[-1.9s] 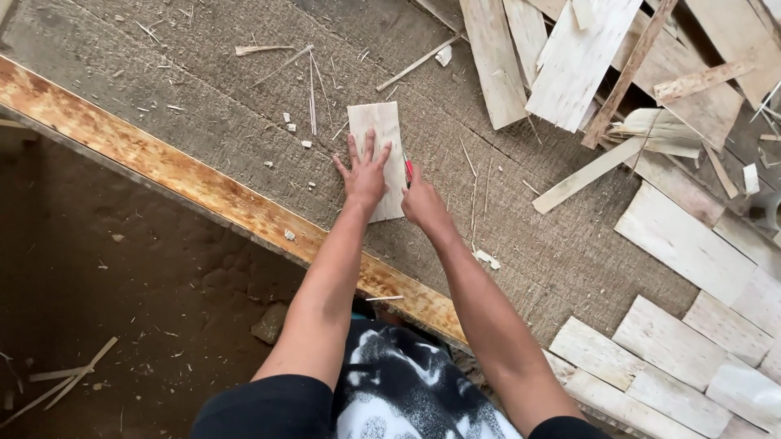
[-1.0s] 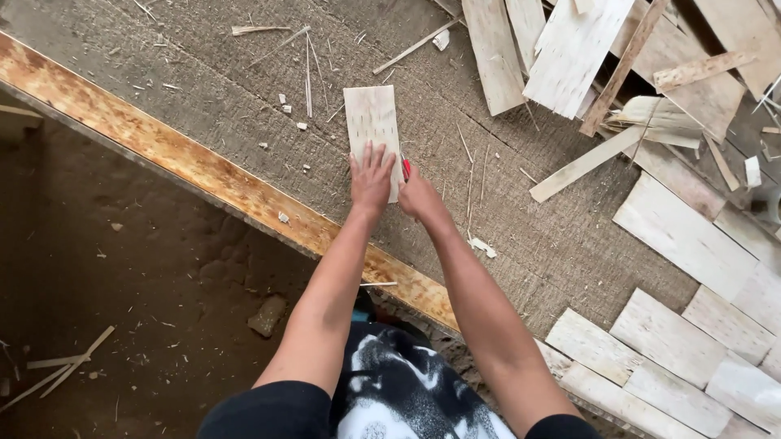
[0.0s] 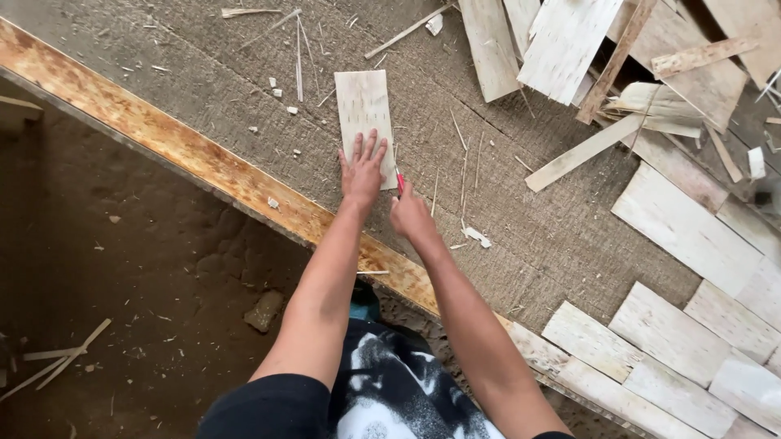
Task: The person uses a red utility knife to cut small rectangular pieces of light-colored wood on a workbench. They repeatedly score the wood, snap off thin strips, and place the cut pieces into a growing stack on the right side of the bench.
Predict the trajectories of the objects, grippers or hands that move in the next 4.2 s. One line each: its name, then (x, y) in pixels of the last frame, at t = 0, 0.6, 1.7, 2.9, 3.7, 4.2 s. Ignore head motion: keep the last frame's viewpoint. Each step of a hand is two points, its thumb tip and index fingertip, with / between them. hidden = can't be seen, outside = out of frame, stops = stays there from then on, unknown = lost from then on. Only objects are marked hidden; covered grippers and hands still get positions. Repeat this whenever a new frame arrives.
rectangular wood veneer piece, mottled brown on one side: (366, 129) (366, 128) (464, 159) (668, 276) (674, 267) (670, 268)
red utility knife: (400, 183) (402, 194) (494, 250) (721, 319) (727, 294) (725, 294)
left hand: (384, 183)/(386, 143) (381, 180)/(385, 142) (439, 175)/(439, 163) (632, 259)/(624, 240) (642, 254)/(634, 237) (631, 256)/(628, 243)
right hand: (389, 201)/(399, 196) (388, 215)/(398, 209) (477, 254)/(474, 248) (705, 316)/(703, 308) (709, 296)/(706, 289) (709, 296)/(706, 291)

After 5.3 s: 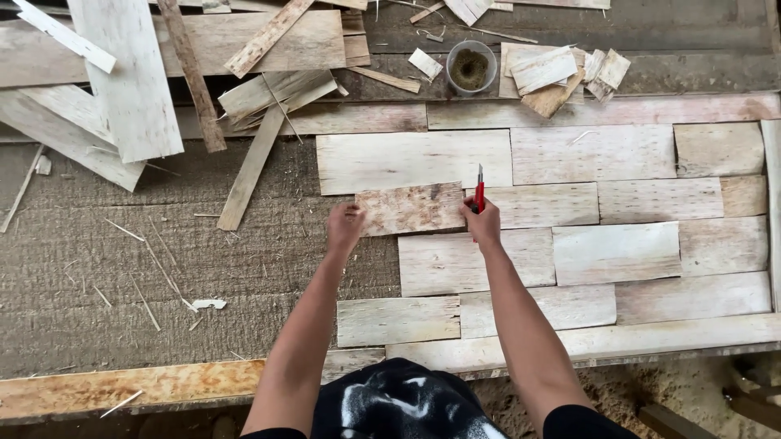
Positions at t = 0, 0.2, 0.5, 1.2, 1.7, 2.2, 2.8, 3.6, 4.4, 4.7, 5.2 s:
rectangular wood veneer piece, mottled brown on one side: (410, 210) (409, 210) (388, 201) (320, 293) (309, 293) (306, 294) (248, 288) (151, 275) (95, 280) (115, 267) (105, 274)
red utility knife: (480, 195) (487, 196) (472, 213) (384, 273) (377, 297) (371, 296) (319, 298) (195, 282) (175, 283) (183, 266) (141, 273)
left hand: (366, 214)/(359, 210) (359, 207)/(352, 198) (338, 208)/(322, 197) (271, 260)/(273, 245) (289, 298)/(275, 269) (283, 299)/(269, 269) (221, 293)/(212, 265) (88, 294)/(71, 264) (30, 286)/(71, 277) (104, 283)/(84, 244) (114, 295)/(111, 251)
right hand: (463, 206)/(464, 201) (465, 203)/(467, 202) (442, 218)/(452, 210) (354, 292)/(361, 281) (342, 320)/(351, 301) (336, 319)/(345, 304) (281, 316)/(294, 302) (159, 302)/(171, 284) (140, 297)/(157, 280) (148, 279)/(164, 269) (98, 286)/(117, 271)

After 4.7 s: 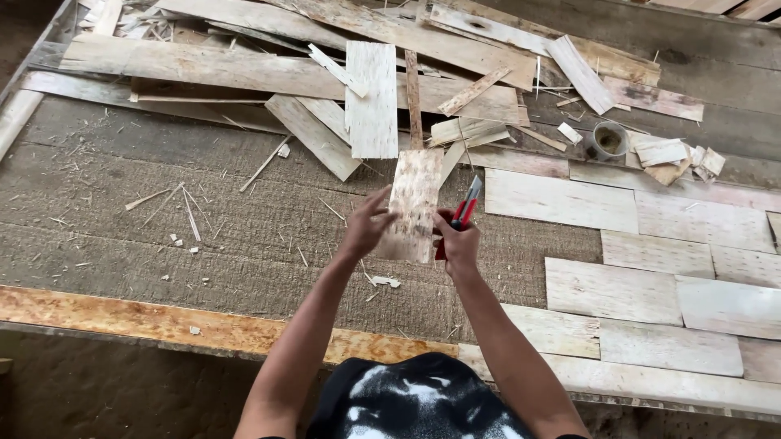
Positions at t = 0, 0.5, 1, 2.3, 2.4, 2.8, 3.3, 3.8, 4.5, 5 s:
rectangular wood veneer piece, mottled brown on one side: (410, 205) (409, 206) (394, 198) (358, 232) (358, 233) (362, 232) (348, 235) (348, 234) (353, 233) (349, 221)
red utility knife: (464, 211) (440, 208) (447, 209) (431, 198) (431, 197) (413, 212) (388, 225) (435, 206) (445, 225) (459, 217)
long narrow pale wood strip: (451, 161) (451, 161) (451, 161) (432, 175) (432, 175) (430, 177) (430, 177) (430, 176) (437, 200) (443, 201)
left hand: (400, 214)/(394, 185) (418, 220)/(407, 194) (374, 224)/(371, 200) (352, 254)/(342, 250) (355, 254)/(343, 252) (355, 251)/(348, 250) (370, 246)/(365, 240) (358, 245)/(331, 230) (357, 246)/(328, 224) (339, 226)/(332, 219)
right hand: (434, 217)/(440, 214) (412, 210)/(413, 207) (420, 218)/(428, 212) (404, 210)/(432, 207) (405, 210)/(431, 207) (399, 221)/(407, 223) (365, 222)/(376, 224) (417, 212)/(429, 216) (426, 220)/(434, 228) (441, 220)/(445, 225)

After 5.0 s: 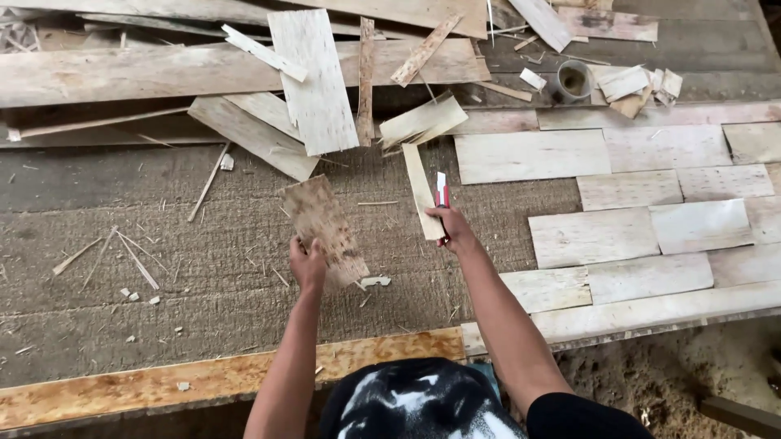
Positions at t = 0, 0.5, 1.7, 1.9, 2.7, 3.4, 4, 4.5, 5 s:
rectangular wood veneer piece, mottled brown on one side: (326, 232) (326, 247) (254, 290) (220, 284) (273, 278) (371, 261) (364, 258) stops
red utility knife: (442, 202) (433, 255) (370, 266) (327, 269) (398, 257) (453, 233) (387, 216) (377, 218) (378, 233)
long narrow pale wood strip: (422, 191) (414, 238) (361, 228) (308, 226) (369, 238) (447, 223) stops
left hand: (317, 241)/(306, 234) (320, 255)/(298, 239) (253, 304)/(226, 297) (221, 298)/(189, 291) (263, 290)/(243, 274) (365, 268)/(346, 256) (382, 274)/(369, 238) stops
right hand: (424, 209)/(428, 213) (414, 267)/(426, 271) (365, 279)/(365, 259) (321, 286)/(321, 264) (377, 272)/(390, 264) (442, 247)/(447, 238) (384, 236)/(389, 227) (375, 240)/(383, 228) (377, 255)/(384, 242)

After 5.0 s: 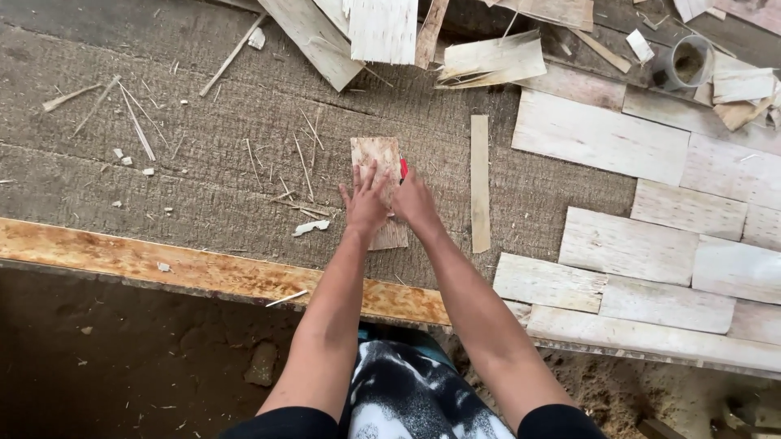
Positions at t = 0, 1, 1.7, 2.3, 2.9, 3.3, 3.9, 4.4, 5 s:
red utility knife: (403, 169) (406, 187) (409, 208) (412, 230) (414, 246) (417, 257) (440, 249) (415, 165) (404, 160)
right hand: (394, 194)/(406, 182) (399, 209)/(411, 201) (396, 233)/(409, 221) (403, 252)/(411, 244) (401, 269)/(412, 262) (403, 282)/(412, 272) (430, 264)/(432, 267) (403, 182)/(413, 181) (394, 178)/(408, 171)

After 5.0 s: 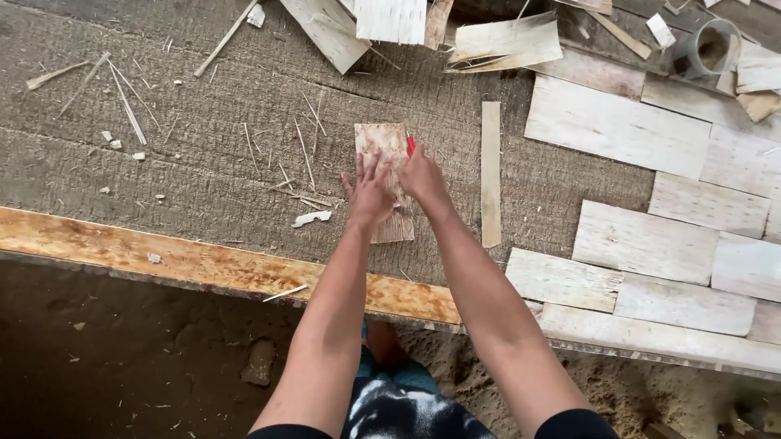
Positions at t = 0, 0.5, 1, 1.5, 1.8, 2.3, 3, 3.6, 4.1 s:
rectangular wood veneer piece, mottled brown on one side: (384, 183) (384, 182) (383, 182) (382, 182) (382, 182) (384, 182) (385, 180) (384, 182) (401, 169)
red utility knife: (410, 146) (412, 167) (413, 190) (414, 219) (415, 229) (420, 245) (429, 271) (418, 219) (438, 212)
left hand: (396, 203)/(392, 162) (397, 201)/(392, 160) (393, 199)/(393, 159) (391, 202)/(391, 160) (393, 201)/(392, 159) (397, 202)/(393, 161) (395, 197)/(391, 161) (368, 225)/(364, 205) (367, 210)/(379, 192)
right hand: (399, 165)/(414, 159) (397, 189)/(418, 176) (403, 210)/(413, 203) (398, 244)/(410, 235) (402, 252)/(412, 244) (404, 265)/(413, 257) (419, 288)/(422, 288) (409, 236)/(412, 238) (421, 223)/(423, 221)

